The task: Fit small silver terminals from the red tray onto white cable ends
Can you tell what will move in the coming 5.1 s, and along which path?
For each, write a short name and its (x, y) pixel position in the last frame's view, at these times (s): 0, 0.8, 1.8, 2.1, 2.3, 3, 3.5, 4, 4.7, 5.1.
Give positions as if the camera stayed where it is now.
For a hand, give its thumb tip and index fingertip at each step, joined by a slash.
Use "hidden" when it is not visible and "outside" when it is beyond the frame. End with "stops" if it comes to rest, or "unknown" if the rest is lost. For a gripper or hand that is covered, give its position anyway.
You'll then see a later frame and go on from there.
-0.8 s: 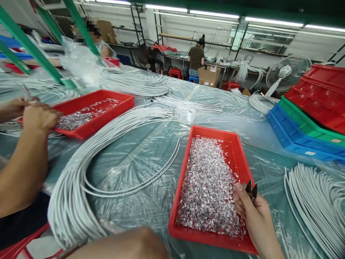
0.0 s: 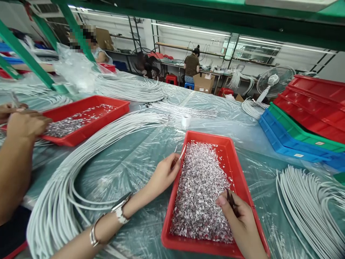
small dark snips: (232, 202) (211, 203) (213, 206) (214, 209) (215, 211) (219, 217) (218, 225) (221, 227) (219, 219) (218, 217)
white cable: (97, 203) (103, 217) (104, 223) (105, 224) (106, 223) (110, 226) (110, 230) (109, 231) (114, 228) (115, 225)
left hand: (183, 161)/(182, 162) (196, 203)/(200, 213) (198, 209)/(198, 223) (197, 207)/(201, 219) (195, 210)/(199, 220) (196, 213)/(198, 229) (197, 217)/(198, 232) (196, 223)/(198, 235) (196, 220)/(204, 234) (194, 222)/(210, 227)
right hand: (219, 194)/(219, 209) (208, 207)/(201, 201) (203, 206)/(198, 210) (203, 206)/(198, 201) (203, 208)/(197, 202) (211, 215)/(202, 202) (212, 226)/(204, 215) (210, 231)/(205, 228) (203, 218)/(206, 229) (203, 217)/(204, 228)

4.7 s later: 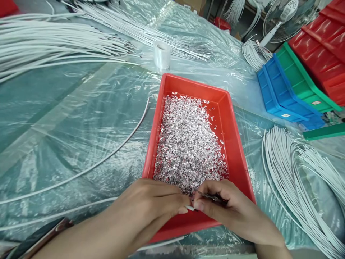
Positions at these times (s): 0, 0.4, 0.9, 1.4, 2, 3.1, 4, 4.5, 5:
small dark snips: (215, 199) (215, 198) (221, 202) (219, 214) (222, 206) (241, 177) (234, 180) (228, 179) hidden
white cable: (65, 212) (67, 211) (5, 242) outside outside hidden hidden hidden hidden
white cable: (75, 176) (75, 176) (75, 176) (75, 176) (75, 176) (75, 176) (75, 176) outside outside
left hand: (184, 208)/(196, 221) (181, 210)/(204, 214) (183, 197)/(185, 215) (181, 198)/(179, 219) (183, 197)/(178, 218) (176, 181)/(181, 204) (89, 108)/(97, 106) (163, 113)/(161, 124) (198, 184)/(187, 201)
right hand: (193, 202)/(197, 210) (193, 202)/(195, 213) (197, 200)/(200, 189) (199, 195)/(193, 199) (198, 196)/(195, 203) (219, 169)/(215, 174) (217, 170)/(212, 171) (214, 174)/(207, 175) (221, 176)/(201, 170)

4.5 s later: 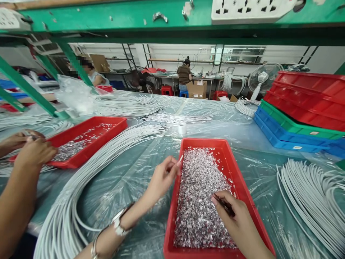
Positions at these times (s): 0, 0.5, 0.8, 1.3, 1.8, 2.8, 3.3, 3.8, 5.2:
small dark snips: (225, 206) hidden hidden hidden hidden (224, 225) (223, 228) (226, 223) (225, 215)
white cable: (94, 229) (118, 217) (119, 218) (119, 220) (120, 220) (122, 223) (126, 228) (132, 228) (132, 218)
left hand: (181, 163)/(180, 170) (199, 203)/(195, 218) (200, 207)/(196, 220) (199, 209)/(194, 222) (199, 217)/(204, 220) (202, 210)/(200, 229) (202, 217)/(203, 235) (203, 225)/(208, 235) (194, 231)/(207, 227)
right hand: (213, 200)/(211, 205) (214, 199)/(206, 200) (213, 207)/(206, 203) (208, 210)/(202, 208) (207, 209)/(201, 210) (211, 223)/(204, 213) (216, 227)/(207, 224) (213, 230)/(215, 236) (207, 222)/(215, 231)

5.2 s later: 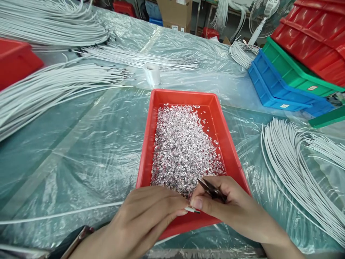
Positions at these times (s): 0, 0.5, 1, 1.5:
small dark snips: (213, 191) (217, 198) (214, 201) (215, 204)
white cable: (59, 215) (38, 224) (33, 226) (29, 229)
left hand: (171, 210)/(188, 207) (178, 194)/(181, 209) (180, 192)/(180, 212) (179, 193)/(178, 211)
right hand: (188, 203)/(199, 211) (187, 201)/(188, 196) (189, 194)/(187, 197) (189, 199)/(186, 203)

